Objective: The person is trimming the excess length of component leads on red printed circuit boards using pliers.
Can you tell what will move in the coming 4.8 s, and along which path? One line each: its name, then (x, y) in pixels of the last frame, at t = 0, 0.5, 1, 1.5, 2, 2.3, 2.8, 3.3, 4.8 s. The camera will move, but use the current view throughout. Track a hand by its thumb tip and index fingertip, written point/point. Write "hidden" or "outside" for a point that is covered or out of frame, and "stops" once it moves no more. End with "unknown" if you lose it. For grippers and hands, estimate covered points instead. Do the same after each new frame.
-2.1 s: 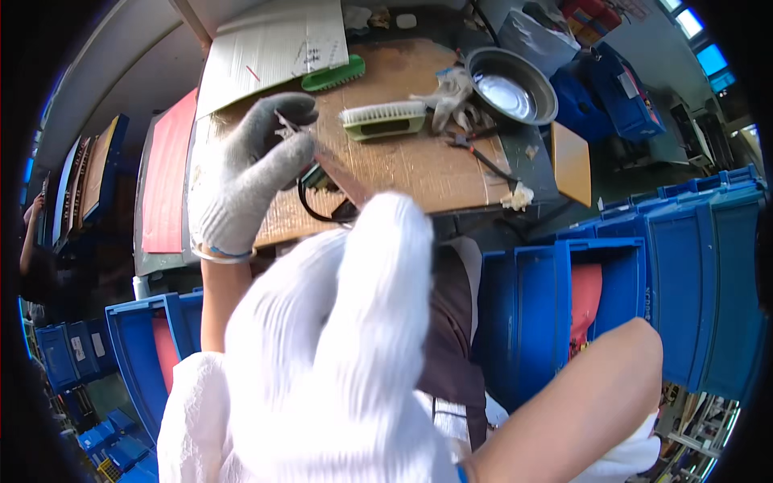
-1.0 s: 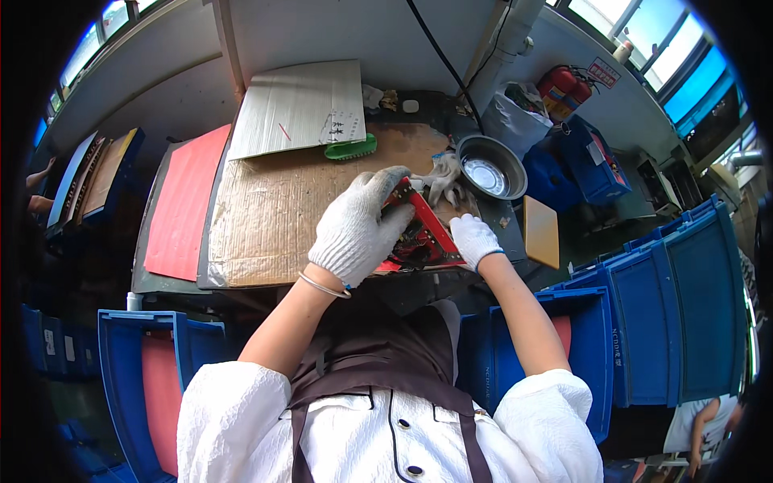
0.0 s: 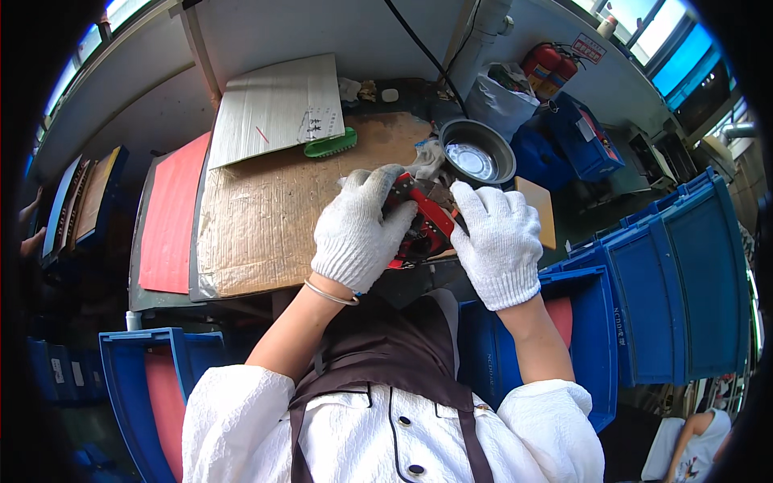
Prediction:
red circuit board: (419, 223) (399, 259) (394, 272) (401, 272) (398, 270) (400, 270) (416, 256) (419, 245) (313, 257)
red and black pliers: (454, 211) (430, 243) (473, 265) (489, 270) (493, 260) (497, 255) (509, 264) (482, 300) (490, 266)
left hand: (406, 209)/(391, 172) (380, 242)/(378, 188) (374, 261)/(374, 206) (378, 255)/(379, 208) (375, 252)/(376, 207) (378, 252)/(380, 208) (397, 234)/(400, 196) (398, 221)/(401, 186) (262, 227)/(261, 207)
right hand: (455, 226)/(457, 186) (430, 273)/(407, 246) (470, 277)/(447, 260) (487, 286)/(492, 271) (490, 279)/(497, 264) (498, 269)/(503, 253) (497, 275)/(496, 266) (477, 314)/(480, 281) (491, 279)/(496, 268)

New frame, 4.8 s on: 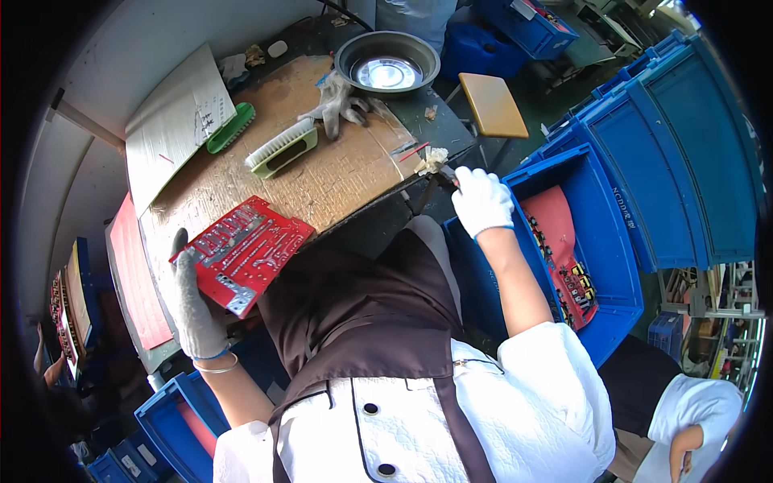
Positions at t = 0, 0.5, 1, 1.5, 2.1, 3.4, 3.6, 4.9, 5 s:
red circuit board: (245, 254) (300, 211) (306, 209) (297, 219) (300, 216) (312, 209) stops
red and black pliers: (449, 179) (463, 170) (394, 274) (300, 193) (293, 188) (468, 174) (475, 173) (363, 177) (363, 177)
left hand: (180, 256)/(180, 232) (221, 227)/(227, 196) (233, 224)/(251, 194) (233, 227)/(255, 193) (235, 228)/(257, 194) (234, 223)/(256, 203) stops
right hand: (458, 192)/(460, 178) (463, 184)/(468, 179) (413, 284)/(372, 274) (317, 197)/(278, 173) (309, 183)/(277, 176) (469, 196)/(477, 170) (469, 190)/(482, 168) (384, 192)/(360, 158) (384, 191)/(360, 159)

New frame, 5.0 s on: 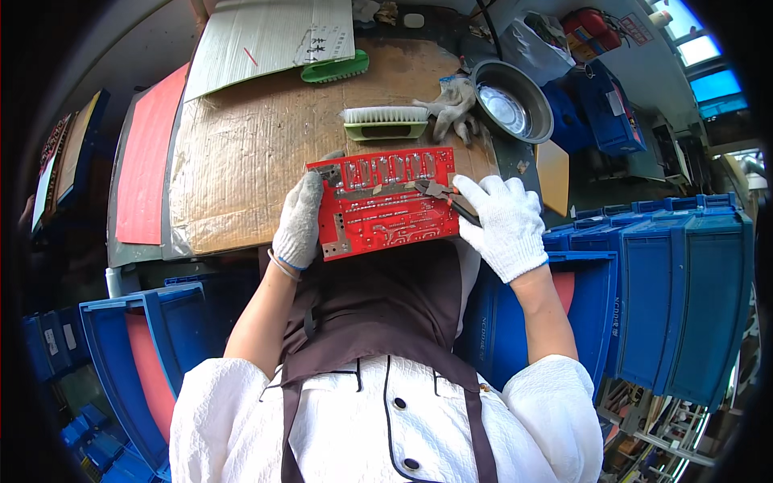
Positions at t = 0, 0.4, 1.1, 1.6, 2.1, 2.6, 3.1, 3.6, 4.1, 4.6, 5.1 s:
red and black pliers: (451, 198) (451, 197) (449, 196) (450, 202) (450, 200) (448, 200) (503, 219) (522, 240) (519, 241) (427, 205) (424, 200)
left hand: (311, 171)/(336, 159) (310, 172)/(335, 160) (310, 171)/(336, 159) (311, 170)/(337, 159) (311, 171)/(337, 160) (310, 170)/(336, 160) (309, 172)/(333, 164) (300, 172)/(325, 170) (313, 175)/(334, 171) (316, 171)/(340, 160) (318, 172)/(343, 161)
right hand: (461, 221)/(458, 181) (461, 220)/(458, 182) (457, 219)/(458, 181) (458, 224)/(458, 190) (460, 221)/(459, 186) (455, 223)/(455, 188) (498, 233)/(511, 211) (519, 259)/(535, 238) (507, 259)/(524, 238) (439, 228)/(435, 188) (435, 222)/(429, 189)

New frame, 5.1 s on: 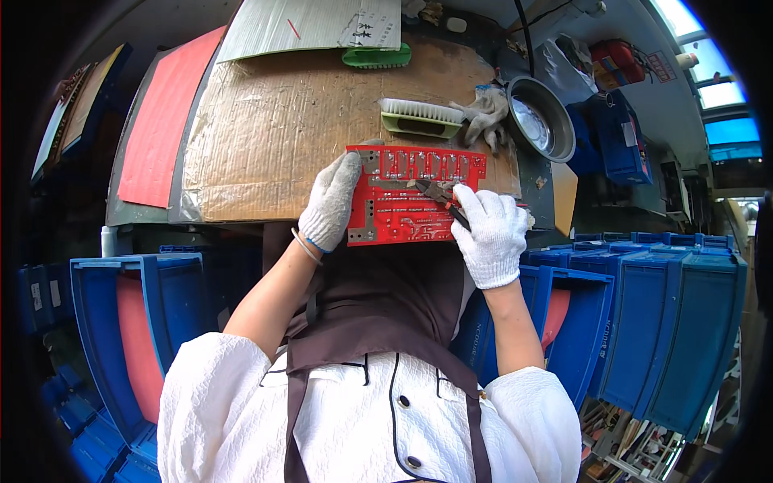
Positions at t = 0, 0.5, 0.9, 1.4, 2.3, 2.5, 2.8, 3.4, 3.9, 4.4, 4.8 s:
red and black pliers: (448, 200) (445, 202) (464, 198) (534, 253) (544, 241) (485, 222) (439, 213) stops
left hand: (351, 156)/(373, 149) (348, 155)/(369, 149) (346, 156)/(367, 150) (336, 155)/(358, 152) (347, 157)/(367, 154) stops
right hand: (456, 223)/(456, 190) (455, 223)/(457, 185) (462, 221)/(469, 191) (525, 266)/(539, 248) (535, 263)/(551, 239) (492, 246)/(499, 207) (447, 238)/(454, 196) (442, 241)/(456, 202) stops

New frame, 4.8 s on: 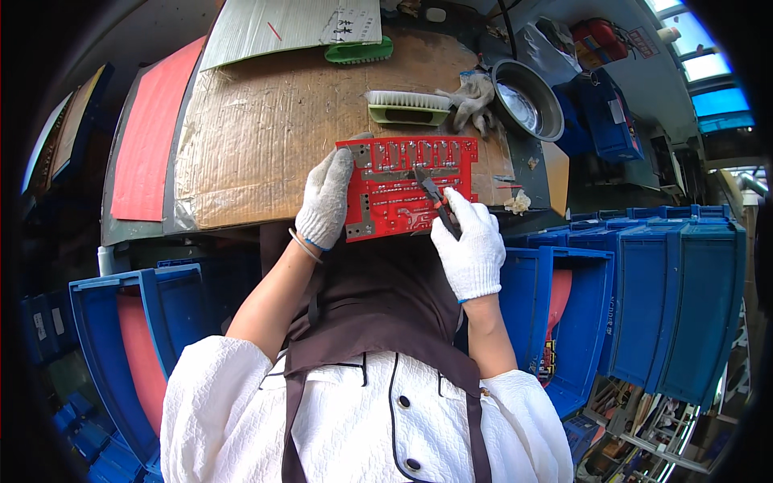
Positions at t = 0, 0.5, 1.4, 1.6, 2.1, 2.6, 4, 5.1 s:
red circuit board: (406, 187) (404, 187) (402, 184) (402, 184) (400, 185) (404, 184) (256, 95) (256, 95)
red and black pliers: (437, 200) (535, 238) (491, 241) (496, 236) (487, 236) (491, 231) (554, 362) hidden
red circuit board: (548, 357) (548, 357) (548, 357) (548, 357) (548, 357) (548, 357) (540, 357) (574, 200)
left hand: (342, 153)/(360, 145) (329, 152)/(350, 147) (326, 151)/(347, 154) (327, 150)/(349, 153) (324, 151)/(345, 154) (327, 149)/(348, 153) (139, 86)/(139, 80) (539, 136)/(541, 98)
right hand: (437, 226)/(451, 194) (520, 251)/(538, 234) (487, 258)/(501, 231) (491, 255)/(507, 226) (486, 255)/(498, 225) (490, 252)/(500, 224) (544, 366)/(551, 369) (541, 210)/(557, 188)

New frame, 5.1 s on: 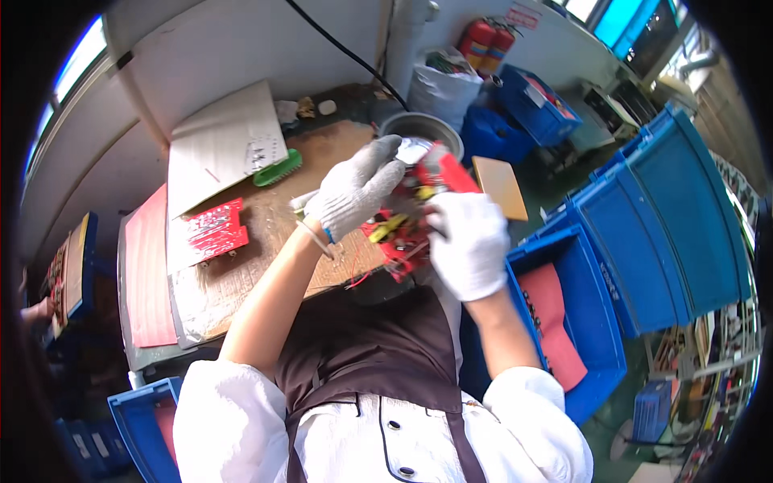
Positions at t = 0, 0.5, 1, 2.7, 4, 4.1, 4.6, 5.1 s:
red and black pliers: hidden (426, 200) (425, 222) (457, 260) (451, 280) (432, 286) (436, 278) (426, 301)
red circuit board: (417, 211) (341, 219) (364, 236) (369, 253) (376, 233) (372, 237) (360, 249) (362, 250)
left hand: (397, 176)/(395, 144) (359, 200)/(356, 173) (370, 227)/(367, 189) (330, 242)/(324, 196) (346, 222)/(342, 186) (344, 224)/(340, 189) (333, 237)/(324, 198) (339, 240)/(329, 200)
right hand: (438, 229)/(434, 206) (433, 219)/(432, 188) (438, 246)/(429, 207) (467, 275)/(467, 258) (459, 286)/(438, 263) (443, 302)/(422, 286) (434, 304)/(414, 283) (426, 309)/(410, 289)

